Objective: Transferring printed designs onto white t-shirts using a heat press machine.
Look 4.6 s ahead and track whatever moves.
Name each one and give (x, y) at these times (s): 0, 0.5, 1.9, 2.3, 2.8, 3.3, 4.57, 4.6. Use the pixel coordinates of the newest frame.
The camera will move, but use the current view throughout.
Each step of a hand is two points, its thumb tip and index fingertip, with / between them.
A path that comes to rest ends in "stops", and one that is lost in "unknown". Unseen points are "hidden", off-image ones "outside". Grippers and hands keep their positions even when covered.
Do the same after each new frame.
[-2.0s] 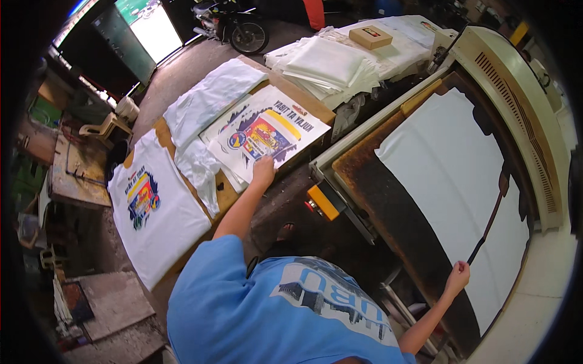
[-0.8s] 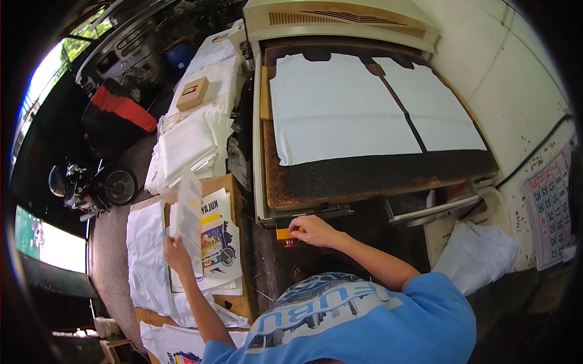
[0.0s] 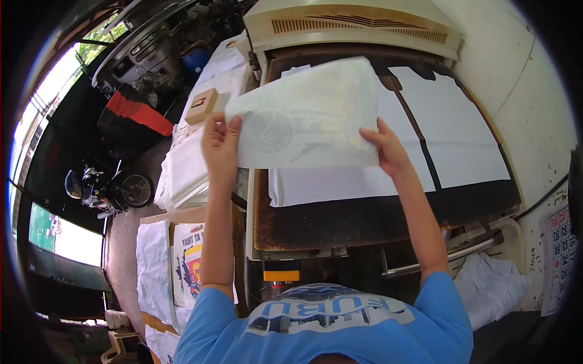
printed transfer paper sheet: (305, 118) (334, 131) (336, 109) stops
printed transfer paper sheet: (189, 264) (189, 264) (189, 264) (189, 264) (189, 264) (202, 271) (535, 198) (541, 189)
left hand: (237, 118)/(235, 122) (298, 160)/(298, 152) (299, 135)/(299, 131) (305, 141)/(304, 137) (225, 234)/(215, 229) (228, 290)/(227, 291) (499, 159)/(494, 152) (502, 147)/(498, 140)
right hand: (362, 133)/(359, 120) (376, 142)/(384, 135) (382, 127)/(384, 123) (386, 132)/(386, 131) (420, 169)/(419, 164) (365, 221)/(362, 218) (509, 197)/(502, 194) (516, 188)/(510, 183)

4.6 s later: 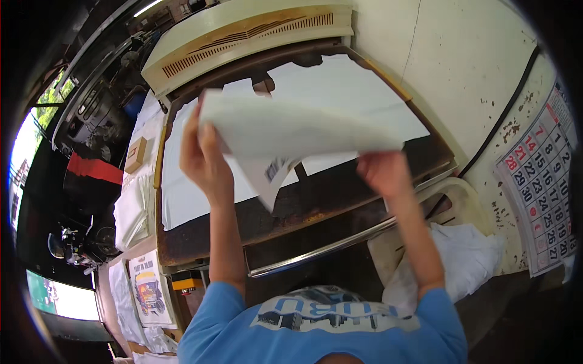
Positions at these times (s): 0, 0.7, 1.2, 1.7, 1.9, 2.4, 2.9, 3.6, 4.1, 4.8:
printed transfer paper sheet: (291, 135) (348, 141) (338, 65) (335, 94) (340, 93) (332, 91) (333, 91) (334, 89) (307, 66) (307, 66)
heat press sliding tray with metal handle: (305, 173) (305, 173) (305, 173) (305, 173) (305, 173) (305, 173) (305, 173) (305, 173) (305, 173) (307, 139)
left hand: (207, 126)/(215, 119) (307, 164)/(308, 170) (305, 95)/(305, 98) (309, 124)/(306, 122) (309, 119)/(309, 121) (307, 119)/(302, 118) (306, 122)/(300, 120) (316, 123)/(312, 124) (313, 149)/(310, 141) (271, 249)/(272, 242)
right hand: (390, 141)/(374, 140) (386, 140)/(385, 134) (377, 78)/(379, 73) (369, 102)/(368, 99) (375, 107)/(372, 100) (370, 99)/(366, 95) (369, 104)/(368, 98) (367, 107)/(368, 102) (369, 118)/(369, 110) (356, 223)/(354, 219)

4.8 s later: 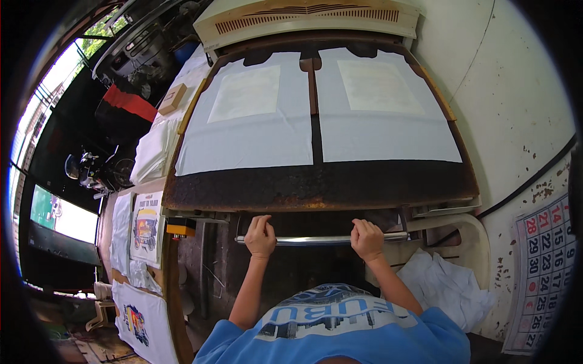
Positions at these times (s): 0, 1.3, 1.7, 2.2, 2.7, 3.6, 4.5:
heat press sliding tray with metal handle: (316, 127) (312, 79) (307, 68) (292, 62) (280, 56) (259, 48) (262, 51)
left hand: (267, 224)/(269, 218) (269, 142)/(270, 137) (229, 157)/(226, 149) (240, 156)/(232, 159) (243, 158)/(230, 156) (243, 166)/(232, 167) (239, 146)/(231, 150)
right hand: (357, 227)/(357, 223) (351, 145)/(353, 146) (334, 105)/(334, 103) (303, 91)/(309, 92) (305, 69)/(312, 71) (291, 50)/(297, 48) (301, 49)/(307, 45)

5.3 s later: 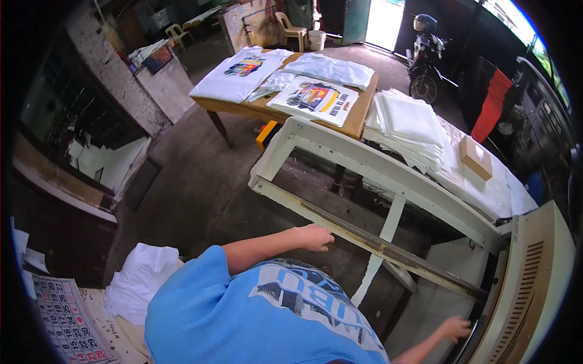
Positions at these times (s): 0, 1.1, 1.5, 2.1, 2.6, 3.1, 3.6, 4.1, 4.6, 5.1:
left hand: (324, 251)/(327, 242) (223, 253)/(225, 251) (184, 227)/(187, 227) (215, 153)/(218, 152) (242, 107)/(245, 105) (255, 105)/(256, 98) (244, 102)/(247, 104) (234, 89)/(234, 86) (237, 93)/(236, 91) (239, 88)/(239, 88)
right hand: (461, 318)/(469, 324) (339, 193)/(345, 202) (352, 202)/(353, 210) (354, 213)/(356, 222) (315, 138)/(318, 149) (333, 153)/(332, 173) (330, 155)/(329, 173) (334, 163)/(332, 181) stops

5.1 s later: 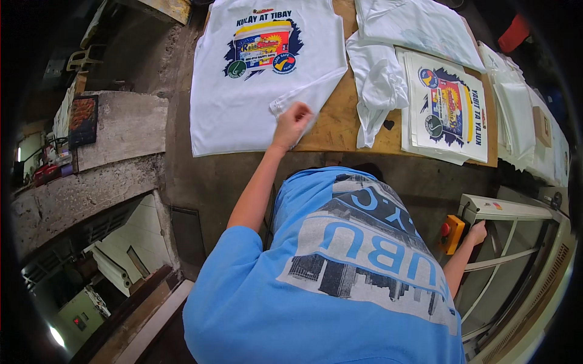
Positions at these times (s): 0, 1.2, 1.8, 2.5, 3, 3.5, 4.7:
stack of printed white t-shirts: (262, 73) (267, 74) (267, 71) (254, 74) stops
left hand: (308, 114)/(305, 110) (292, 102)/(291, 101) (296, 103)/(300, 109) (301, 105)/(306, 112) (297, 104)/(304, 112) (296, 107)/(302, 116) (301, 115)/(305, 117)
right hand: (484, 217)/(478, 226) (482, 217)/(479, 219) (324, 118)/(331, 121) (302, 113)/(304, 113) (342, 133)/(344, 136) (297, 122)/(300, 119) (307, 119)/(312, 115)

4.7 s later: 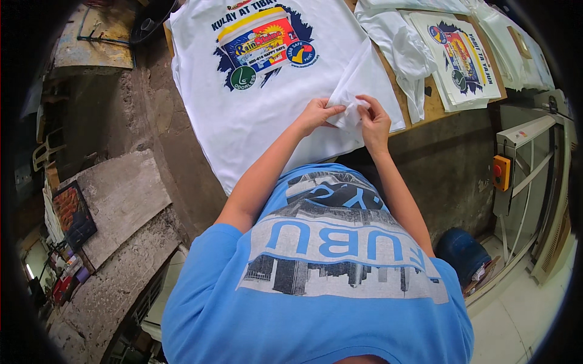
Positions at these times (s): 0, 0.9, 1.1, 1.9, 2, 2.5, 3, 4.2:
left hand: (344, 108)/(346, 108) (344, 107)/(345, 109) (344, 108)/(346, 109) (330, 93)/(342, 103) (330, 93)/(342, 103) (333, 101)/(340, 106) (334, 106)/(342, 105) (338, 104)/(346, 105)
right hand: (356, 110)/(359, 104) (387, 111)/(389, 115) (375, 112)/(382, 109) (343, 116)/(346, 113) (345, 115)/(348, 113) (403, 129)/(404, 128) (344, 120)/(348, 112) (357, 110)/(357, 106)

